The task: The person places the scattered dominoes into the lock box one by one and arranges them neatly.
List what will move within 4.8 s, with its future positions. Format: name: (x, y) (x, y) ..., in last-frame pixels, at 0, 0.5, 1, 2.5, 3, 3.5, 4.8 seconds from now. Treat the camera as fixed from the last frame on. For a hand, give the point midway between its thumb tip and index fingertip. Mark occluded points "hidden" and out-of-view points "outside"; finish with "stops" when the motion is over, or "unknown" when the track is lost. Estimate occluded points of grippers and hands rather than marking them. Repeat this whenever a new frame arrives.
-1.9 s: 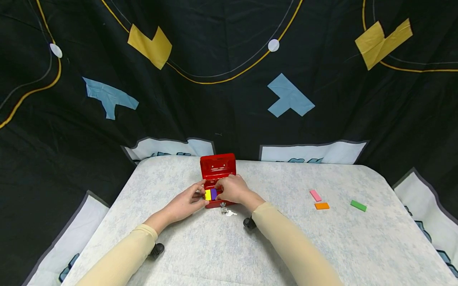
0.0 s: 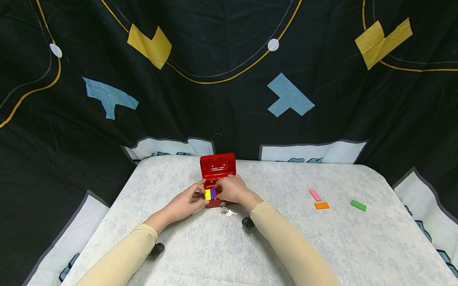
right hand: (210, 193) (210, 194) (210, 193) (227, 187) (238, 186) (247, 185) (287, 185)

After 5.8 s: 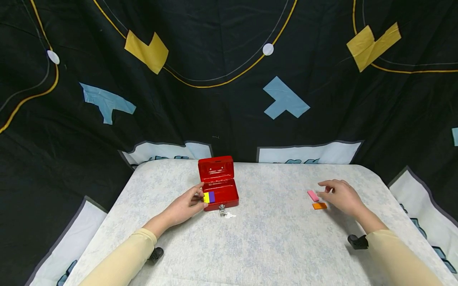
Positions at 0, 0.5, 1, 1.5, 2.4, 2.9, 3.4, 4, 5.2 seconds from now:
right hand: (311, 189) (321, 192) (335, 197) (344, 201) (352, 207) (349, 210) (341, 203) stops

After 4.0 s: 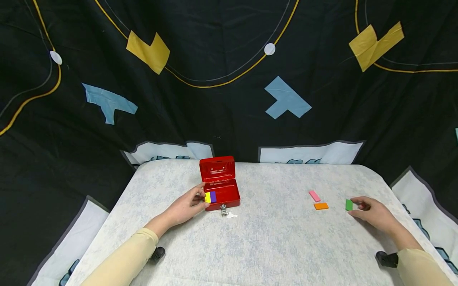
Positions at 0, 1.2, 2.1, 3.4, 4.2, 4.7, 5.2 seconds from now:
green domino: (348, 205) (349, 206) (348, 206) (349, 205) (347, 199) (341, 195) (331, 193)
right hand: (342, 205) (344, 205) (343, 205) (344, 205) (341, 199) (334, 196) (325, 193)

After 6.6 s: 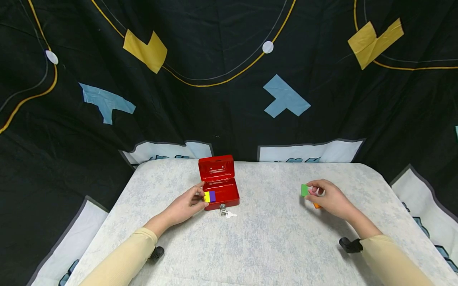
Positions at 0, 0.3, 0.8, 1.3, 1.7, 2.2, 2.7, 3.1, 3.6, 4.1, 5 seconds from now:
green domino: (304, 190) (299, 190) (292, 190) (284, 189) (278, 189) (268, 189) (260, 189) (251, 189) (243, 188) (236, 189) (228, 189)
right hand: (299, 189) (294, 190) (287, 190) (279, 189) (273, 189) (264, 189) (256, 189) (248, 189) (240, 189) (233, 189) (225, 189)

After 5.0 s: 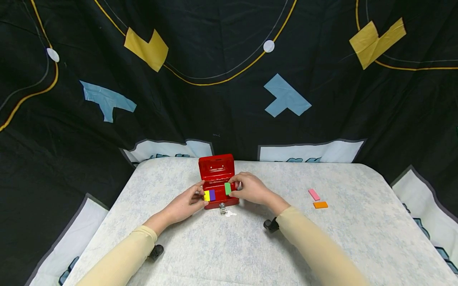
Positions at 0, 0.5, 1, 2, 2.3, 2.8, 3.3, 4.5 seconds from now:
green domino: (228, 188) (223, 189) (219, 190) (218, 193) stops
right hand: (225, 188) (220, 189) (215, 190) (215, 192) stops

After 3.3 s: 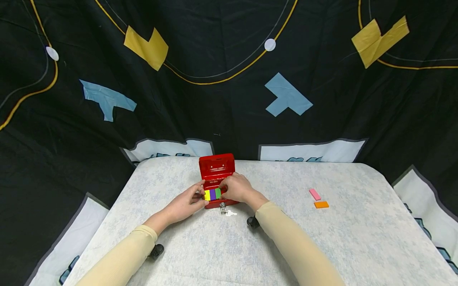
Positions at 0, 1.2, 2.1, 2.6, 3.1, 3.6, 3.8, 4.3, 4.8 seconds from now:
right hand: (215, 193) (215, 193) (214, 192) (213, 190) (215, 188) (225, 187) (231, 187) (242, 185) (263, 189)

